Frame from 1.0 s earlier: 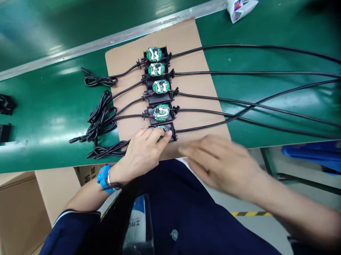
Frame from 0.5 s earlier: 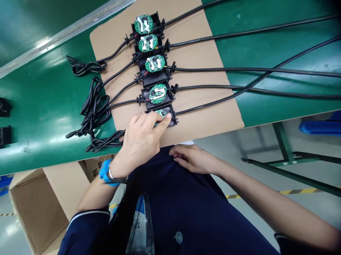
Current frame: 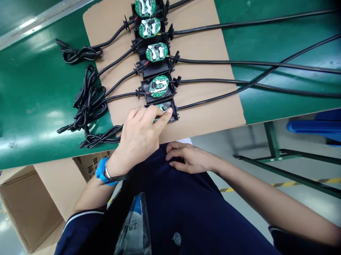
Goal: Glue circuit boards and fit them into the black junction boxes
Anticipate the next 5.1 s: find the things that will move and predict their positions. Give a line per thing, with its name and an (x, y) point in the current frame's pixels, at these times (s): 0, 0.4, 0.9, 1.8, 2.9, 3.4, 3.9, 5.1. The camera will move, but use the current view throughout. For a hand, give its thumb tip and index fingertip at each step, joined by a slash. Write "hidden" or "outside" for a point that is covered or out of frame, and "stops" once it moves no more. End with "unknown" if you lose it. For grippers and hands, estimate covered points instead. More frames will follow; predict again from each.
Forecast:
black junction box with circuit board and cables: (161, 112) (161, 112) (161, 112) (154, 117) (157, 121) stops
black junction box with circuit board and cables: (159, 86) (159, 86) (159, 86) (159, 86) (154, 90) (152, 91) (149, 94) (154, 89)
left hand: (158, 121)/(171, 110) (145, 160)/(148, 156) (149, 177)/(157, 179) (138, 121)/(140, 117) (125, 99)/(128, 105) (130, 100)/(132, 105) (131, 95)/(133, 97) (147, 102)/(155, 99)
right hand: (171, 163)/(166, 163) (214, 138)/(222, 146) (175, 135)/(171, 131) (153, 123)/(145, 115) (194, 83)/(170, 83) (173, 88)/(158, 94) (162, 99)/(154, 98) (175, 84)/(176, 94)

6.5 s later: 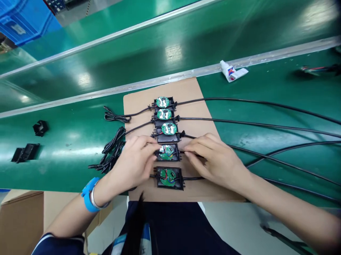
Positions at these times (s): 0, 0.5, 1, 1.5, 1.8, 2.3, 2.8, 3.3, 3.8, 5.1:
black junction box with circuit board and cables: (169, 130) (169, 130) (169, 129) (168, 133) (168, 133) (165, 134) (165, 135) (165, 135) (165, 135) (172, 133)
left hand: (154, 155)/(162, 147) (153, 151)/(153, 153) (149, 137)/(152, 132) (154, 130)/(156, 127) (160, 128)/(162, 126) (155, 128)/(160, 126) (150, 133)/(153, 133) (150, 132)/(149, 139) (152, 133)/(148, 139) (164, 139)/(176, 136)
right hand: (187, 153)/(180, 152) (160, 160)/(159, 151) (185, 138)/(181, 134) (195, 136)/(179, 130) (188, 136)/(178, 136) (175, 144)/(170, 140) (173, 145)/(170, 145) (173, 145)/(171, 146) (174, 146)/(172, 147) (188, 134)/(189, 140)

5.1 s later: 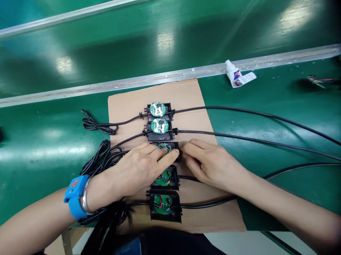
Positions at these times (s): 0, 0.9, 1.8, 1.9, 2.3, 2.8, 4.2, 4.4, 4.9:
black junction box with circuit board and cables: (167, 150) (164, 153) (157, 152) (157, 158) (162, 160) stops
black junction box with circuit board and cables: (160, 127) (160, 127) (160, 127) (160, 127) (155, 131) (158, 137) (153, 139) stops
left hand: (159, 161)/(173, 156) (144, 157)/(157, 149) (150, 162)/(149, 160) (148, 163)/(148, 159) (135, 143)/(135, 141) (141, 132)/(142, 134) (138, 136)/(141, 138) (139, 137)/(142, 140) (139, 134)/(140, 140)
right hand: (187, 153)/(187, 161) (187, 155)/(178, 153) unknown

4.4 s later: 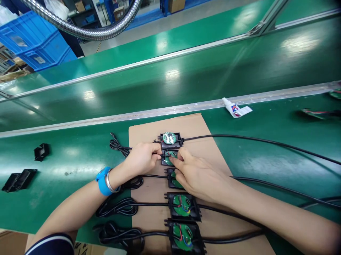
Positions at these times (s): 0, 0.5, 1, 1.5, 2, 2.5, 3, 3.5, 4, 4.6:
black junction box with circuit board and cables: (169, 158) (169, 158) (168, 157) (173, 158) (176, 156) (178, 156) (178, 158) (177, 157) (173, 160) (173, 160)
left hand: (158, 156)/(160, 158) (158, 154)/(158, 159) (156, 156)/(154, 160) (165, 163)/(171, 161) (165, 166)/(175, 165) (166, 165)/(177, 164) (169, 167)/(183, 164) (168, 165)/(183, 161) (157, 150)/(166, 143) (157, 134)/(157, 138)
right hand: (179, 169)/(173, 165) (179, 167)/(174, 166) (179, 168)/(176, 168) (189, 169)/(180, 160) (195, 167)/(200, 175) (196, 160)/(199, 168) (193, 163)/(193, 170) (191, 157)/(190, 162) (191, 148)/(187, 148) (201, 142)/(182, 136)

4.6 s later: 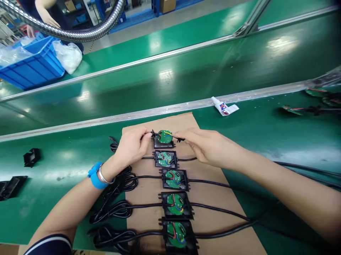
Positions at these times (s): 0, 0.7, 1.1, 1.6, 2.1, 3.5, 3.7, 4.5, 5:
left hand: (149, 135)/(149, 139) (157, 131)/(158, 133) (155, 133)/(157, 134) (154, 136)/(157, 137) (151, 139)/(151, 144) (156, 146)/(163, 146) (154, 147)/(162, 147) (163, 148)/(170, 143) (156, 150)/(171, 142)
right hand: (191, 141)/(173, 136) (172, 143)/(169, 144) (171, 149)/(169, 150) (170, 150)/(170, 148) (168, 149)/(168, 149) (180, 145)/(180, 147) (180, 141)/(180, 142) (185, 144)/(178, 139) (178, 140)/(175, 140)

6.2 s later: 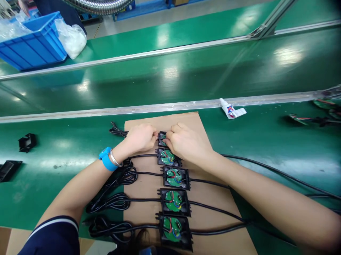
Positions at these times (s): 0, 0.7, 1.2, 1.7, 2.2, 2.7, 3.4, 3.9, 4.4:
black junction box with circuit board and cables: (174, 229) (174, 229) (174, 229) (174, 229) (174, 229) (174, 229) (174, 229) (174, 229) (171, 168)
black junction box with circuit board and cables: (168, 157) (168, 157) (164, 154) (169, 157) (169, 157) (162, 154) (175, 156) (171, 156) hidden
left hand: (155, 136)/(153, 140) (155, 141)/(154, 141) (154, 155)/(155, 154) (158, 171)/(160, 172) (156, 199)/(160, 191) (154, 154)/(152, 157) (166, 167)/(178, 157) (133, 242)/(137, 193) (130, 167)/(130, 155)
right hand: (166, 138)/(170, 140) (163, 150)/(165, 146) (161, 163)/(165, 161) (168, 182)/(171, 183) (168, 212)/(164, 198) (157, 164)/(161, 166) (190, 163)/(181, 159) (215, 228)/(208, 204) (217, 164)/(212, 160)

